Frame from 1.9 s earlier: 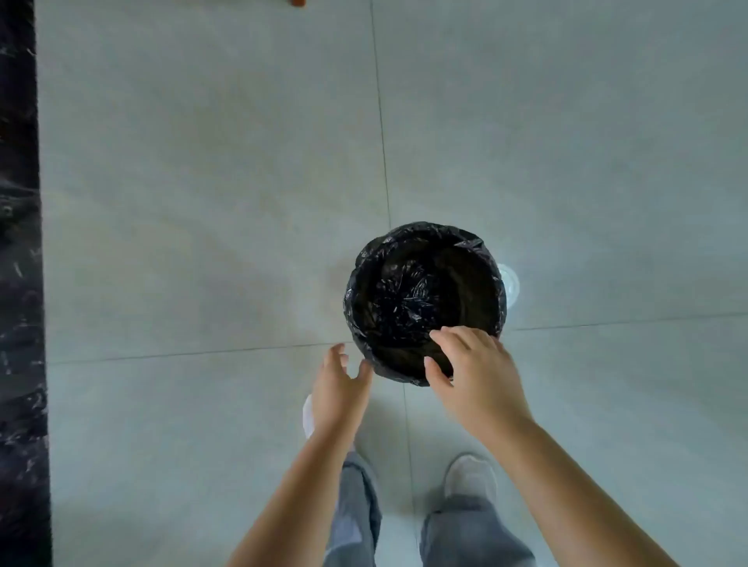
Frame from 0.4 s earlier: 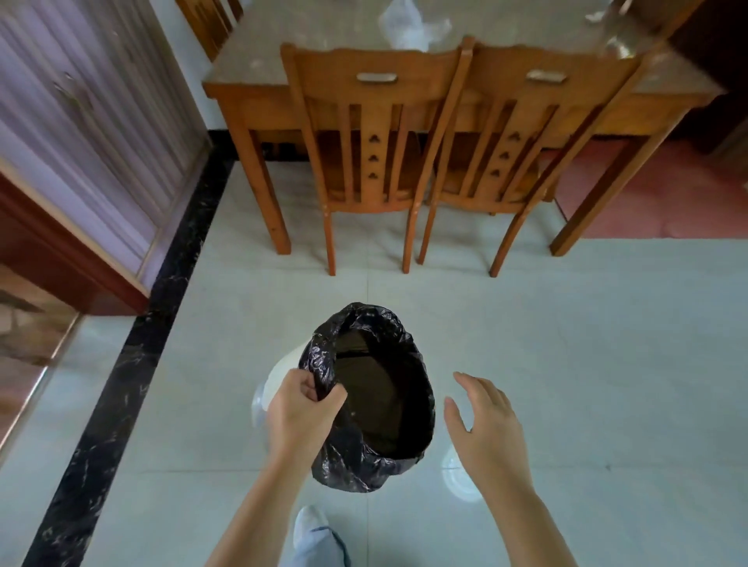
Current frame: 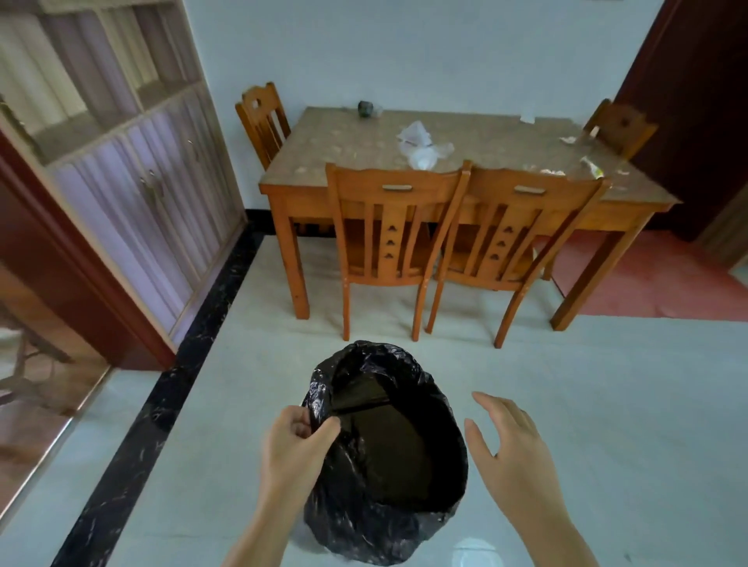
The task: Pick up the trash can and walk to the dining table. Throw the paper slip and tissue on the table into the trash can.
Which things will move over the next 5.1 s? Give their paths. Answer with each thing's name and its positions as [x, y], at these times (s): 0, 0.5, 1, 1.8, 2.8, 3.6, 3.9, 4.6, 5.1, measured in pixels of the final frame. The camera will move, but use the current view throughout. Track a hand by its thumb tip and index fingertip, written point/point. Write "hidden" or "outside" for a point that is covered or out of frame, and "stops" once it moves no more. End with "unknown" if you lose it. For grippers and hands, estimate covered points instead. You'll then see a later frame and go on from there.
trash can with black liner: [383, 450] [280, 305] [436, 250] [654, 228] [732, 144] [616, 98] [622, 100] [647, 96] [650, 102]
long white and yellow paper slip: [593, 168] [593, 168] [593, 168] [593, 168] [593, 168] [593, 168] [593, 168] [595, 150] [598, 137]
left hand: [335, 417]/[314, 430] [236, 284]/[210, 299] [410, 217]/[395, 229] [648, 192]/[627, 196] [731, 123]/[718, 125] [614, 93]/[611, 96] [622, 97]/[618, 104] [650, 97]/[648, 107] [650, 99]/[646, 112]
right hand: [466, 418]/[471, 388] [402, 301]/[408, 277] [542, 262]/[551, 245] [725, 231]/[737, 226] outside [651, 137]/[644, 135] [623, 156]/[613, 154] unknown

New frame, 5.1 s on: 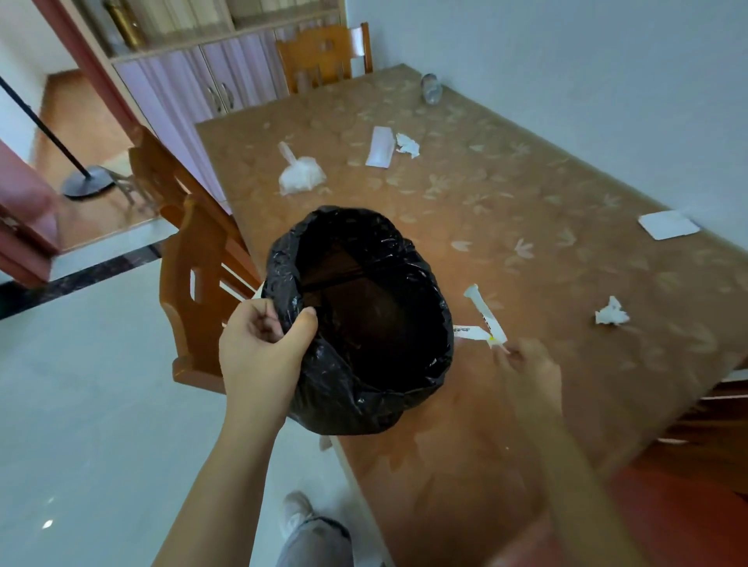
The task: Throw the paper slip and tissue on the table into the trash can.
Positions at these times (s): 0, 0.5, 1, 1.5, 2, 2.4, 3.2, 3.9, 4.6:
trash can with black liner: [358, 319] [406, 332] [399, 355] [365, 432] [559, 563] outside outside outside outside
long white and yellow paper slip: [486, 330] [545, 241] [408, 366] [354, 463] outside outside outside outside outside
left hand: [307, 304]/[283, 324] [350, 305]/[322, 323] [343, 329]/[314, 343] [307, 397]/[269, 418] [461, 492]/[412, 538] outside outside outside outside
right hand: [497, 346]/[498, 353] [567, 291]/[581, 293] [453, 345]/[442, 326] [519, 497]/[525, 466] outside outside outside outside [673, 231]/[664, 225]

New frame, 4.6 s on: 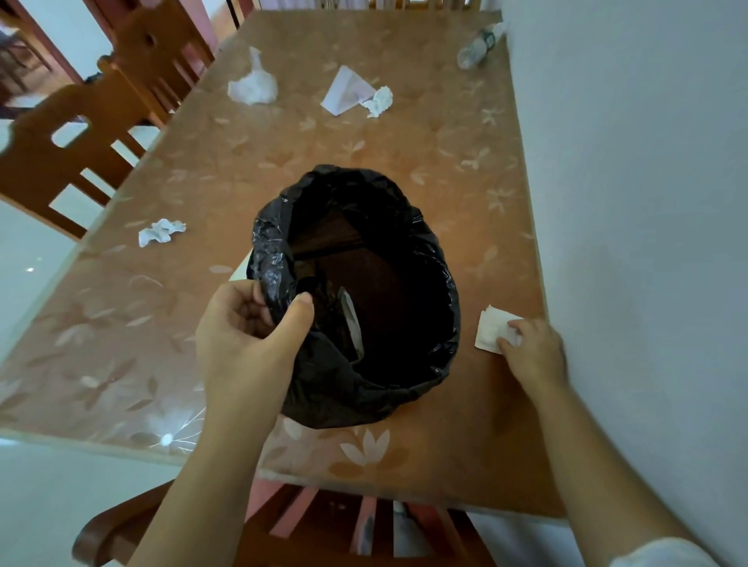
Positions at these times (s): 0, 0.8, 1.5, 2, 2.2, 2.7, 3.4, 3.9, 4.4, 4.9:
trash can with black liner: [354, 295] [341, 346] [262, 358] [35, 304] [27, 290] [48, 290] [62, 292] [61, 309] outside outside
long white and yellow paper slip: [352, 324] [337, 373] [257, 366] [32, 315] [17, 298] [37, 298] [51, 302] [48, 318] outside outside
flat folded white tissue: [498, 330] [502, 359] [280, 400] [56, 348] [36, 330] [50, 328] [66, 333] [63, 355] outside outside
small crumpled white tissue: [312, 359] [312, 359] [312, 359] [312, 359] [312, 359] [308, 359] [304, 374] [207, 304] outside outside
left hand: [302, 295]/[280, 308] [280, 342]/[260, 350] [186, 354]/[171, 370] outside outside outside [9, 277]/outside [9, 289]/outside outside outside
right hand: [503, 340]/[512, 328] [515, 366]/[517, 356] [359, 324]/[352, 312] [320, 338]/[316, 331] [295, 360]/[290, 351] [305, 354]/[312, 344] [305, 369]/[295, 370] [205, 296]/[182, 295] [34, 308]/[16, 300] outside

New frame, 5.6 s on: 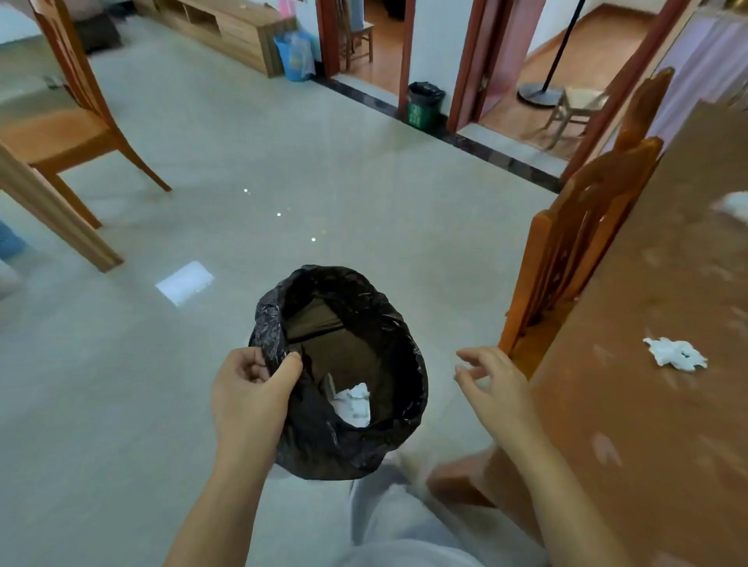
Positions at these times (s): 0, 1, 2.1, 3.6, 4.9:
trash can with black liner: [339, 371] [587, 6] outside outside outside
long white and yellow paper slip: [330, 386] hidden outside outside outside
flat folded white tissue: [352, 410] [570, 41] outside [732, 84] outside
small crumpled white tissue: [358, 393] [585, 27] outside outside outside
ragged crumpled white tissue: [676, 353] [676, 353] [672, 353] [725, 76] outside
left hand: [294, 353]/[270, 368] [568, 23]/[544, 14] outside/[746, 129] outside/[729, 43] outside
right hand: [456, 364]/[453, 351] [617, 202]/[626, 191] [655, 352]/[671, 352] outside outside

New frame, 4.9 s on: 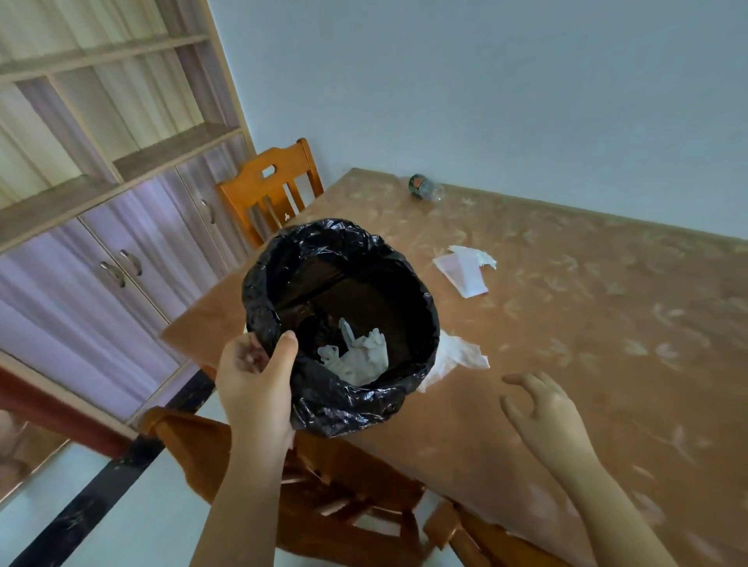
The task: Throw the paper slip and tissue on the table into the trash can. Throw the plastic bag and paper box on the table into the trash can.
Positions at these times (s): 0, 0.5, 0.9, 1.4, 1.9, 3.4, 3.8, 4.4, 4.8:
trash can with black liner: [341, 325] [257, 278] [268, 267] [282, 272] [300, 294] outside outside [14, 275] [136, 219]
long white and yellow paper slip: [346, 332] [261, 279] [266, 267] [283, 272] [297, 298] hidden hidden hidden hidden
flat folded white tissue: [366, 364] [270, 305] [273, 289] [290, 294] [303, 324] hidden hidden hidden hidden
small crumpled white tissue: [374, 340] [280, 288] [282, 276] [301, 281] [314, 310] hidden hidden hidden hidden
ragged crumpled white tissue: [335, 359] [237, 293] [244, 273] [262, 278] [273, 306] hidden hidden hidden hidden
translucent white plastic bag: [450, 355] [450, 355] [422, 351] [420, 366] [438, 305] outside outside [5, 281] [130, 225]
left hand: [284, 329]/[273, 342] [218, 283]/[209, 291] [235, 266]/[229, 272] [247, 271]/[237, 273] [267, 284]/[248, 291] outside outside outside [112, 208]/[97, 219]
right hand: [503, 397]/[503, 383] [404, 362]/[415, 344] [415, 346]/[430, 331] [425, 363]/[428, 360] [444, 301]/[449, 303] [206, 340]/[213, 321] [92, 357]/[106, 340] [154, 287]/[163, 274] [226, 265]/[240, 258]

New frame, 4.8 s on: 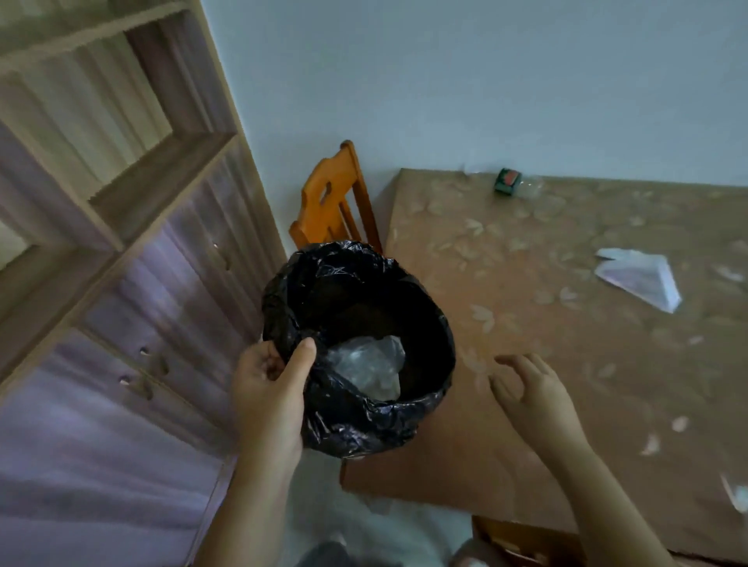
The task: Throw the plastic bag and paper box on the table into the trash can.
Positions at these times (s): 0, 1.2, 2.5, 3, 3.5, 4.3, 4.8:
trash can with black liner: [359, 347] [561, 175] [503, 226] [459, 247] [473, 231] [577, 173] [583, 173]
translucent white plastic bag: [367, 365] [559, 186] [500, 239] [454, 261] [471, 231] [572, 174] [578, 172]
translucent white flat box: [640, 281] [640, 281] [603, 307] [497, 260] [478, 273] [566, 210] [568, 207]
left hand: [304, 338]/[286, 368] [541, 163]/[531, 167] [473, 208]/[466, 210] [441, 223]/[430, 226] [457, 213]/[444, 217] [564, 156]/[544, 163] [568, 160]/[553, 164]
right hand: [491, 373]/[495, 355] [631, 259]/[650, 248] [618, 284]/[654, 288] [505, 243]/[538, 229] [546, 260]/[567, 246] [636, 265]/[648, 260] [632, 260]/[643, 260]

